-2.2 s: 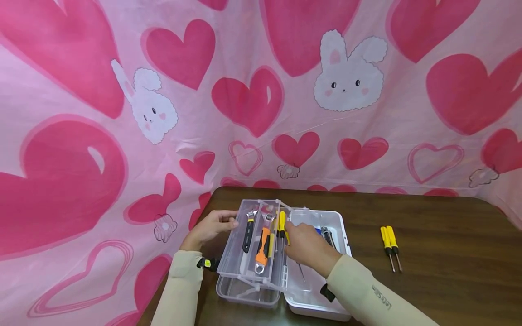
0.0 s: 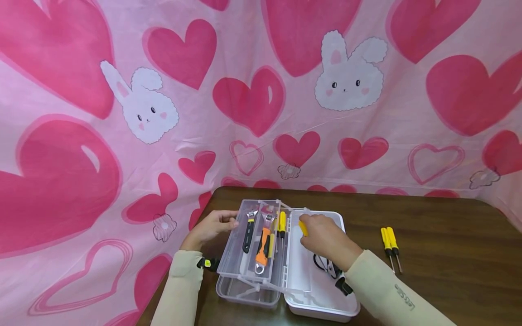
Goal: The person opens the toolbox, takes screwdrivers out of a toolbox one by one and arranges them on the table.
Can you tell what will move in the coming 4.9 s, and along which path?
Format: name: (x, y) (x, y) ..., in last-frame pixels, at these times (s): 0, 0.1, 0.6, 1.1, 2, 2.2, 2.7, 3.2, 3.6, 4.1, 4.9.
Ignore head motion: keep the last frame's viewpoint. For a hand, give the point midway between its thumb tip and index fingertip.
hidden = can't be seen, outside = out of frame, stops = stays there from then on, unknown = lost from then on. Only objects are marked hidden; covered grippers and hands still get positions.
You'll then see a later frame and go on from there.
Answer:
yellow-handled screwdriver: (306, 232) (307, 231) (321, 227) (336, 223) (357, 220) (361, 218) (370, 216) (379, 215) (383, 215) (388, 218) (394, 221)
right hand: (302, 232) (303, 231) (317, 229) (333, 225) (352, 218) (356, 216) (366, 215) (376, 214) (382, 215) (387, 215) (395, 218)

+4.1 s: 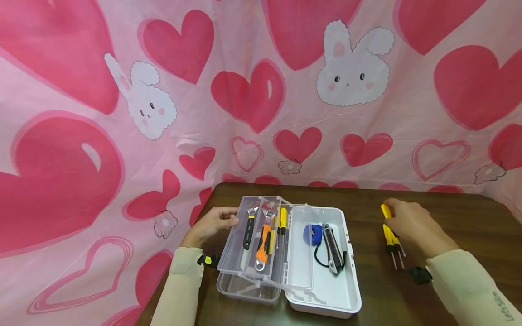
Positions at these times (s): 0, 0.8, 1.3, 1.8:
yellow-handled screwdriver: (389, 217) (396, 220) (400, 225) (404, 229)
right hand: (388, 215) (396, 218) (403, 222) (407, 225)

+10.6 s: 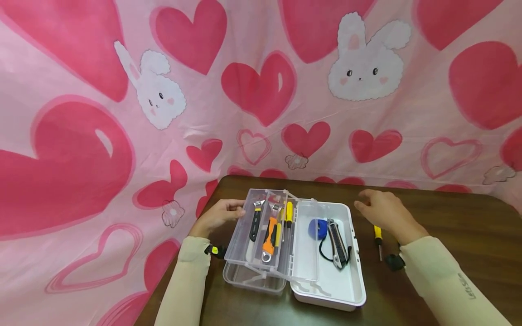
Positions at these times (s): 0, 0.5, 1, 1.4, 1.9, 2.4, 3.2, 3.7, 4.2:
right hand: (359, 202) (349, 203) (335, 200) (327, 200) (315, 201) (307, 203) (298, 206) (292, 210) (288, 211)

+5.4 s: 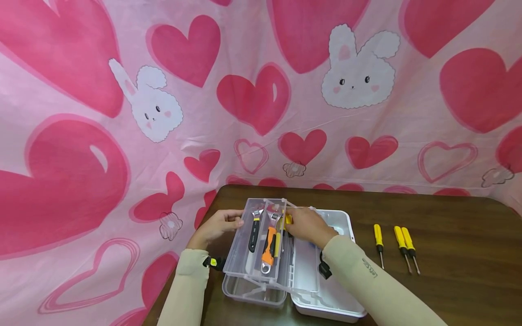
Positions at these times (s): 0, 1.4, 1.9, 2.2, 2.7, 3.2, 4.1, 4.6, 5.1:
yellow-handled screwdriver: (290, 225) (294, 224) (294, 222) (295, 221) (297, 219) (301, 217) (304, 217) (307, 215) (312, 215)
right hand: (285, 222) (289, 221) (290, 219) (290, 218) (293, 216) (297, 215) (298, 212) (301, 211) (307, 213)

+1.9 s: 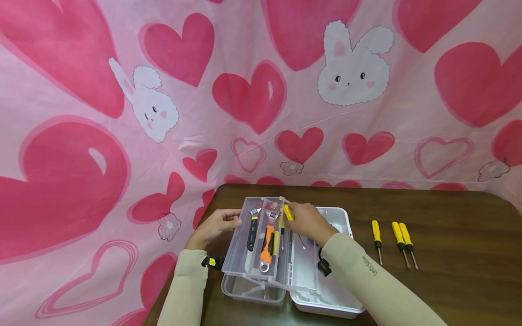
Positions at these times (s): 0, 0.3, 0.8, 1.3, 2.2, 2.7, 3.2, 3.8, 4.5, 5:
yellow-handled screwdriver: (292, 220) (293, 219) (295, 216) (299, 215) (302, 214) (304, 213) (310, 212) (314, 212) (321, 212) (326, 212)
right hand: (288, 217) (288, 216) (291, 214) (295, 213) (296, 210) (299, 209) (305, 210) (311, 211) (318, 211) (323, 211)

